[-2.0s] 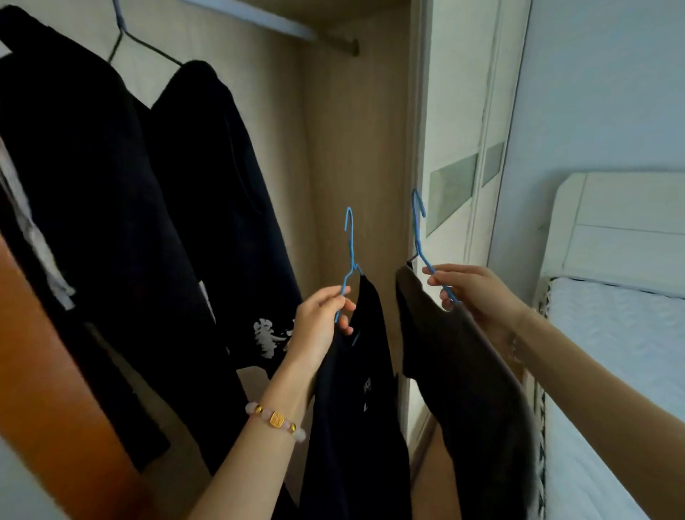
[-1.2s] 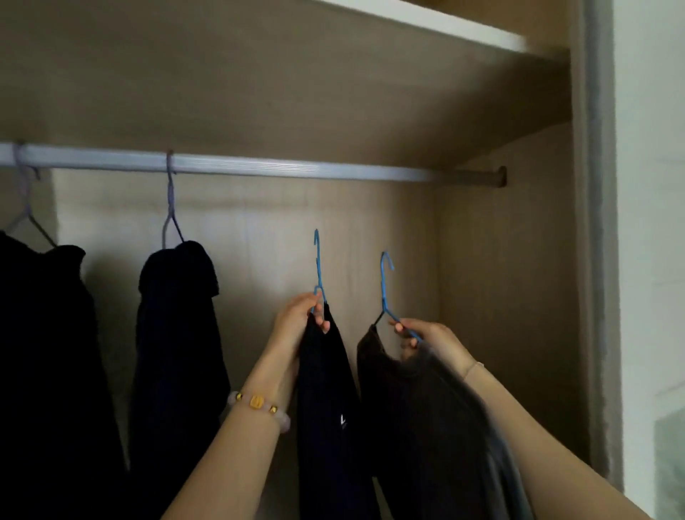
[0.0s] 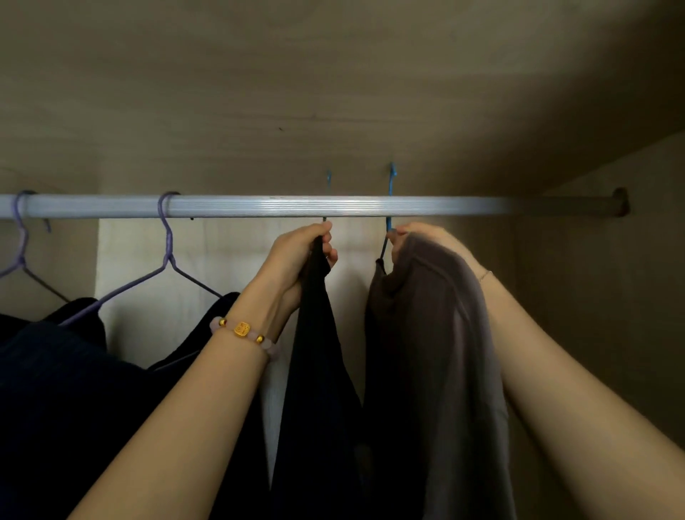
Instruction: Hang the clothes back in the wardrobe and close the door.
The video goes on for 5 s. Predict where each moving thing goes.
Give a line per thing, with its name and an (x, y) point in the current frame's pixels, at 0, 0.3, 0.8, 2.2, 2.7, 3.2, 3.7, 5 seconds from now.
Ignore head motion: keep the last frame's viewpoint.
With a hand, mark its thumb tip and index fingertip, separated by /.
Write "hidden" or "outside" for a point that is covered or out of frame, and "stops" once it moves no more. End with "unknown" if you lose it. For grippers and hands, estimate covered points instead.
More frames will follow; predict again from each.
black T-shirt on blue hanger: (319, 402) (342, 442) (355, 501) outside outside outside outside (400, 504)
brown T-shirt on blue hanger: (433, 386) (468, 433) (490, 480) outside outside outside (530, 505) (553, 512)
left hand: (333, 224)/(330, 232) (345, 238)/(344, 248) (362, 276)/(367, 283) (245, 285)/(239, 306) (241, 303)/(253, 310) (298, 337)/(284, 287) (186, 395)/(186, 303) (447, 284)/(391, 282)
right hand: (394, 231)/(394, 235) (403, 267)/(404, 264) (432, 275)/(436, 286) (521, 306)/(517, 305) (566, 310)/(553, 308) (569, 321)/(564, 283) (313, 305)/(319, 258) (536, 298)/(538, 281)

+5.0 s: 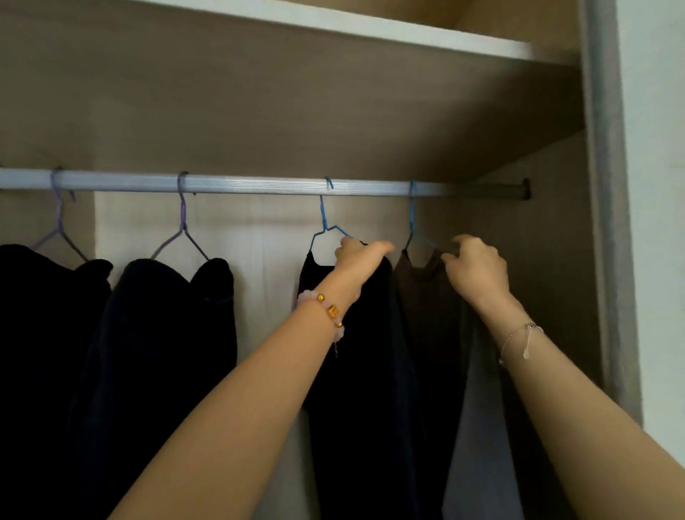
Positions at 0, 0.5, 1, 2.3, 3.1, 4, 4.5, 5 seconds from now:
black T-shirt on blue hanger: (359, 381) (357, 380) (346, 376) (373, 354) (390, 380) (434, 375) (385, 375) (375, 389)
brown T-shirt on blue hanger: (449, 381) (465, 385) (485, 377) (527, 304) stops
navy trousers on purple hanger: (161, 375) (161, 375) (161, 375) (161, 375) (158, 411) (268, 392) (223, 405) (189, 432)
left hand: (391, 243)/(356, 244) (358, 252)/(346, 242) (348, 256)/(342, 245) (110, 216)/(121, 200) (205, 279)/(202, 273) (266, 274)/(247, 254) (244, 272)/(231, 260) (233, 276)/(223, 263)
right hand: (447, 253)/(452, 243) (508, 259)/(510, 260) (521, 260)/(524, 267) (207, 220)/(222, 208) (406, 254)/(406, 259) (420, 245)/(416, 254) (394, 251)/(386, 256) (387, 245)/(380, 252)

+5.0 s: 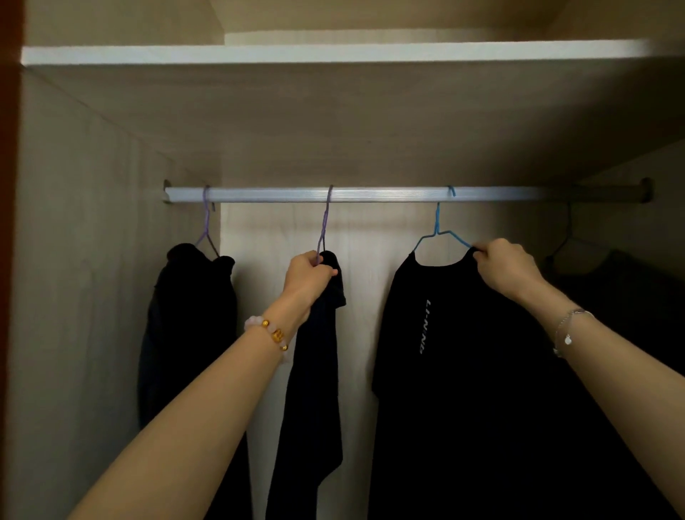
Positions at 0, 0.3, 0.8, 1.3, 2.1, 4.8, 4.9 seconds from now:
black T-shirt on blue hanger: (460, 386) (460, 390) (446, 374) stops
navy trousers on purple hanger: (310, 391) (321, 392) (339, 387) (320, 380) (417, 412) (323, 436) (317, 429)
black trousers with white drawstring: (187, 348) (187, 348) (187, 348) (168, 384) (241, 397) (44, 297) (44, 297)
left hand: (333, 273)/(329, 262) (327, 276)/(331, 269) (237, 237)/(233, 219) (189, 274)/(190, 267) (270, 280)/(279, 259) (99, 319)/(119, 303) (89, 312)/(111, 296)
right hand: (476, 250)/(468, 257) (480, 261)/(470, 262) (326, 244)/(336, 253) (309, 252)/(310, 258) (369, 256)/(360, 275) unknown

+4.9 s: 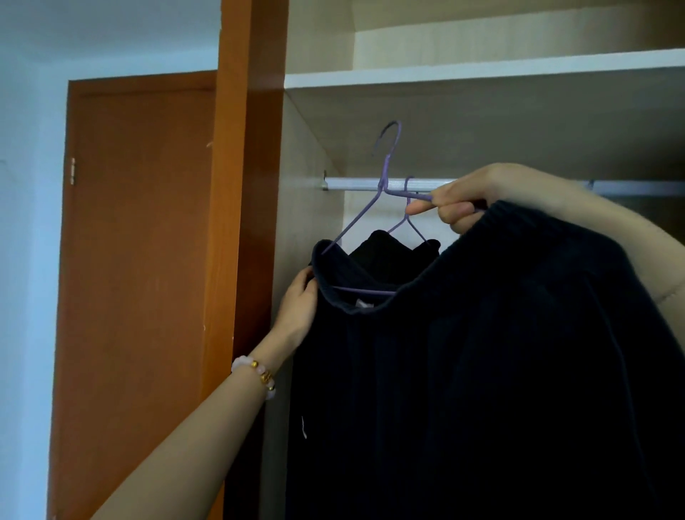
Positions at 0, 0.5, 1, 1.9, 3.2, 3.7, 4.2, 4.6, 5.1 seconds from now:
navy trousers on purple hanger: (471, 386) (420, 373) (499, 433) (384, 313) (372, 340) (378, 341) stops
black trousers with white drawstring: (391, 259) (391, 259) (391, 259) (391, 259) (441, 341) (500, 355) (507, 355) (479, 352) (485, 358)
left hand: (317, 273)/(320, 263) (341, 291)/(343, 269) (399, 322)/(408, 292) (403, 311)/(377, 275) (385, 255)/(389, 249) (381, 257)/(376, 242) (382, 259)/(380, 243) (385, 258)/(381, 242) (386, 254)/(379, 241)

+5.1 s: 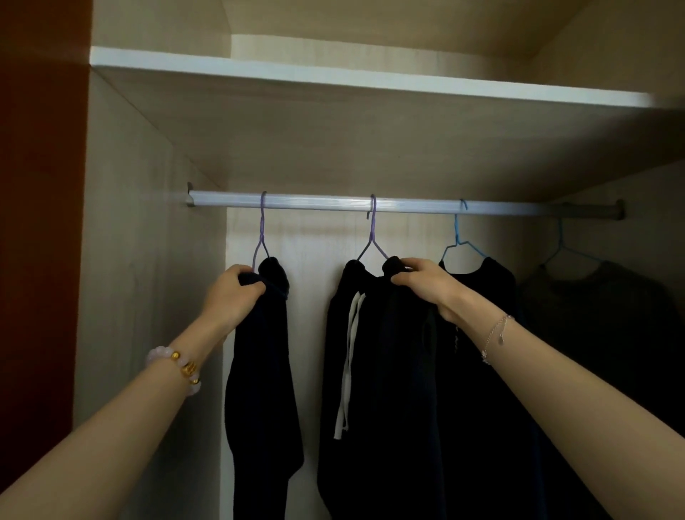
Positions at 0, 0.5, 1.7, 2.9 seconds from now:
navy trousers on purple hanger: (262, 391) (244, 393) stops
black trousers with white drawstring: (380, 386) (396, 424) (396, 424) hidden
left hand: (261, 283)/(255, 267) (322, 363)/(316, 327) outside outside
right hand: (393, 280)/(390, 266) (468, 378)/(458, 343) outside outside/(308, 493)

